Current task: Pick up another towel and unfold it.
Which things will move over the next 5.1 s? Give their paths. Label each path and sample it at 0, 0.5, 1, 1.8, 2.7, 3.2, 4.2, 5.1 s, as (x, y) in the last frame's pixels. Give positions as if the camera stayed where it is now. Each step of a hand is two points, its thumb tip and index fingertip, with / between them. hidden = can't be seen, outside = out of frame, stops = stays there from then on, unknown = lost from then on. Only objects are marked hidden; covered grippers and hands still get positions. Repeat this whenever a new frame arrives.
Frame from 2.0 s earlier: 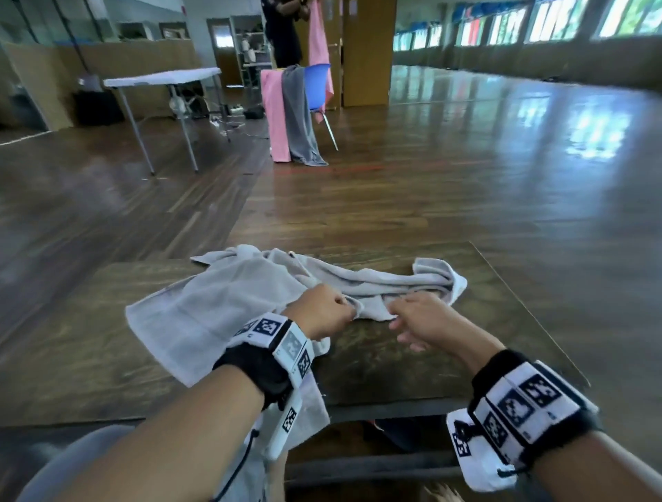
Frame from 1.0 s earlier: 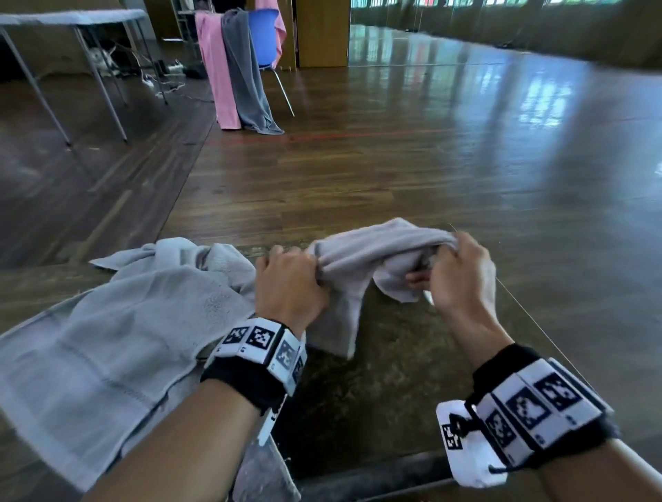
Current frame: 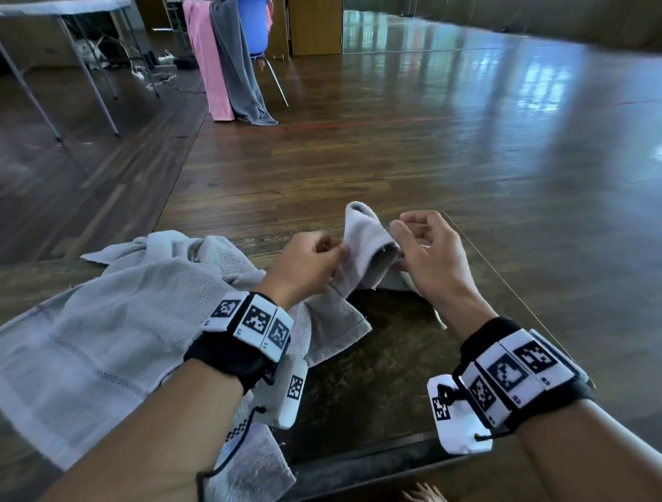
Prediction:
light grey towel with checkered stripe: (362, 254) (367, 264) (378, 277) (372, 295) (369, 269) (347, 182) (372, 253) (466, 411)
left hand: (346, 246)/(345, 260) (346, 256)/(332, 218) (291, 230)/(290, 237) (339, 269)/(334, 276) (346, 255)/(330, 263) (269, 162)/(264, 169) (296, 281)/(278, 284) (324, 377)/(293, 381)
right hand: (391, 222)/(400, 218) (400, 225)/(399, 239) (449, 213)/(453, 242) (418, 264)/(411, 275) (388, 244)/(392, 261) (424, 134)/(416, 132) (465, 274)/(463, 279) outside

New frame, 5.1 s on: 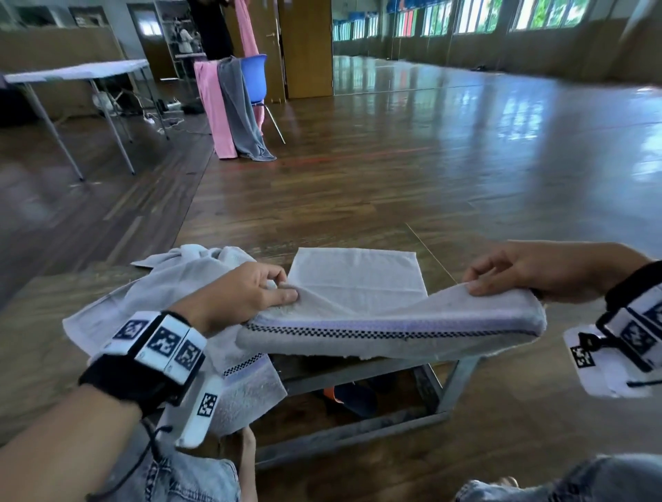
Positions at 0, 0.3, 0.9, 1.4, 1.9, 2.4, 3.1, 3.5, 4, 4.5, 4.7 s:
light grey towel with checkered stripe: (372, 305) (365, 314) (360, 313) (362, 301) (363, 306) (362, 302) stops
left hand: (301, 294)/(285, 302) (294, 273)/(283, 282) (305, 243)/(297, 244) (363, 251)/(365, 240) (372, 259)/(366, 255) (362, 250)/(352, 263) (369, 246)/(364, 248) (370, 246)/(367, 244) (374, 242)/(368, 243) (369, 245)/(366, 244) (368, 247)/(367, 245)
right hand: (467, 293)/(469, 306) (433, 272)/(439, 283) (400, 256)/(399, 257) (375, 255)/(372, 250) (369, 262)/(366, 257) (378, 248)/(370, 241) (375, 245)/(374, 241) (378, 245)/(377, 243) (377, 242)/(374, 241) stops

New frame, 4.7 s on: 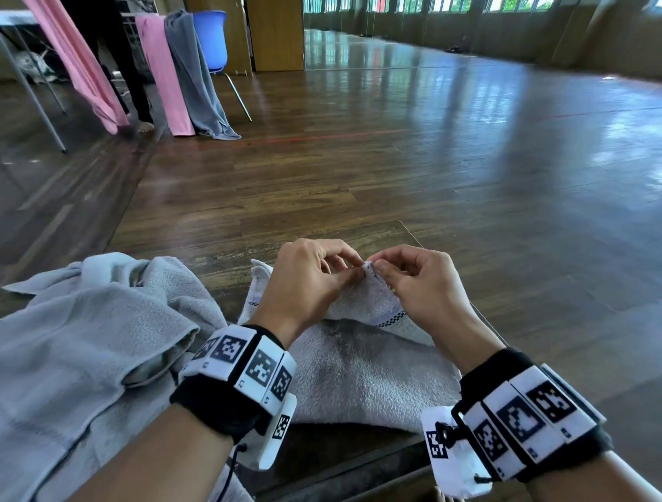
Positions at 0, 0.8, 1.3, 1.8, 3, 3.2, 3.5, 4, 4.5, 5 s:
light grey towel with checkered stripe: (357, 352) (357, 352) (356, 354) (361, 353) (349, 344) (350, 343) (351, 363) (354, 375) (362, 243) (362, 293)
left hand: (366, 271)/(365, 268) (365, 267)/(364, 266) (367, 265)/(362, 266) (353, 292)/(346, 296) (261, 284)/(255, 273) (266, 281)/(254, 278) (272, 305)/(263, 305) (281, 339)/(276, 333) (272, 265)/(269, 253) (272, 322)/(262, 320)
right hand: (374, 263)/(370, 266) (353, 276)/(360, 265) (356, 271)/(362, 263) (380, 260)/(377, 258) (452, 257)/(450, 260) (457, 254)/(452, 257) (457, 294)/(445, 305) (437, 340)/(439, 351) (473, 247)/(468, 249) (469, 288)/(467, 293)

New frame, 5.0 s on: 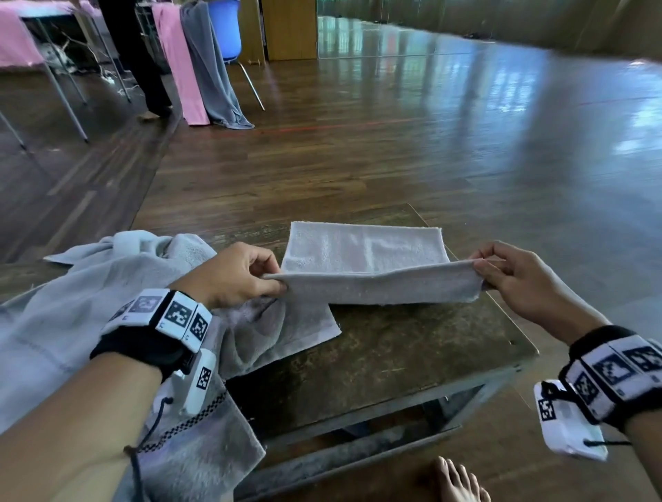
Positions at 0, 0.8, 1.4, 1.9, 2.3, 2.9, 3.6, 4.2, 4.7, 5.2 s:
light grey towel with checkered stripe: (370, 265) (374, 288) (375, 223) (364, 270) (363, 270) (363, 269) (367, 284) (371, 285) (370, 286) (369, 279)
left hand: (287, 290)/(278, 287) (299, 254)/(292, 257) (286, 200)/(288, 184) (270, 277)/(274, 281) (280, 272)/(266, 283) (318, 288)/(315, 276) (358, 292)/(358, 266) (359, 303)/(335, 256) (342, 313)/(317, 252) (336, 280)/(317, 259)
right hand: (473, 263)/(471, 267) (446, 254)/(443, 258) (473, 202)/(475, 194) (453, 285)/(462, 290) (457, 276)/(470, 290) (413, 291)/(408, 281) (373, 293)/(372, 271) (377, 310)/(396, 257) (404, 309)/(435, 256) (396, 284)/(402, 264)

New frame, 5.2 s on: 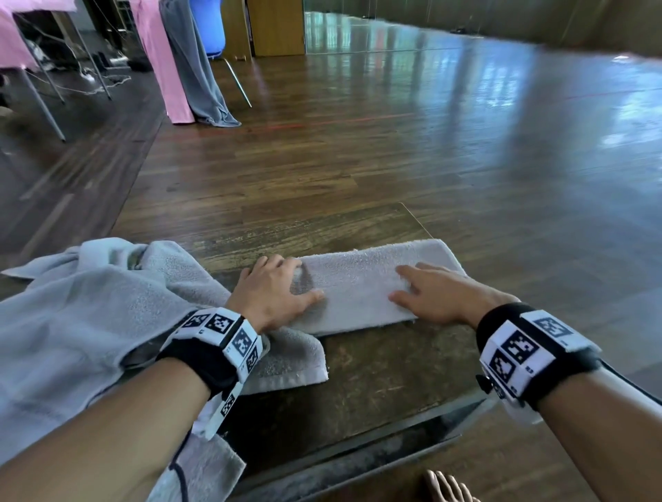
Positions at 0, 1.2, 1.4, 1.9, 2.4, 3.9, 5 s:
light grey towel with checkered stripe: (360, 287) (379, 304) (374, 301) (370, 315) (370, 325) (379, 313) (385, 310)
left hand: (325, 289)/(304, 266) (322, 335)/(347, 323) (329, 314)/(329, 313) (333, 272)/(327, 301) (337, 284)/(323, 304) (367, 294)/(333, 282) (388, 311)/(376, 272)
right hand: (390, 292)/(396, 269) (418, 421)/(408, 324) (401, 434)/(394, 317) (417, 300)/(407, 306) (410, 297)/(421, 307) (430, 283)/(446, 292) (388, 310)/(385, 280)

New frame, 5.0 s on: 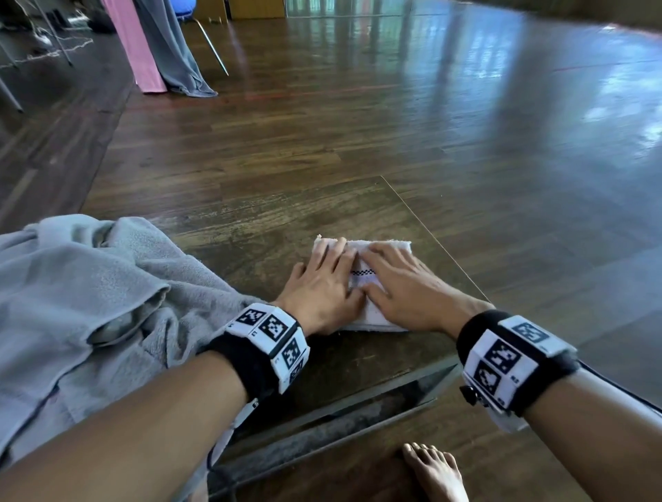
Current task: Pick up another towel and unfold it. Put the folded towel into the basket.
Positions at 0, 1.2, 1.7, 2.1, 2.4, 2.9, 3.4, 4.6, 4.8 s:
light grey towel with checkered stripe: (361, 283) (364, 281) (362, 275) (335, 241) (99, 226) hidden outside outside outside
left hand: (364, 283)/(353, 246) (356, 272)/(323, 236) (350, 253)/(331, 259) (313, 216)/(308, 213) outside unknown
right hand: (364, 282)/(362, 253) (347, 300)/(392, 243) (345, 302)/(399, 242) (369, 198)/(387, 214) (178, 195)/(227, 169) unknown

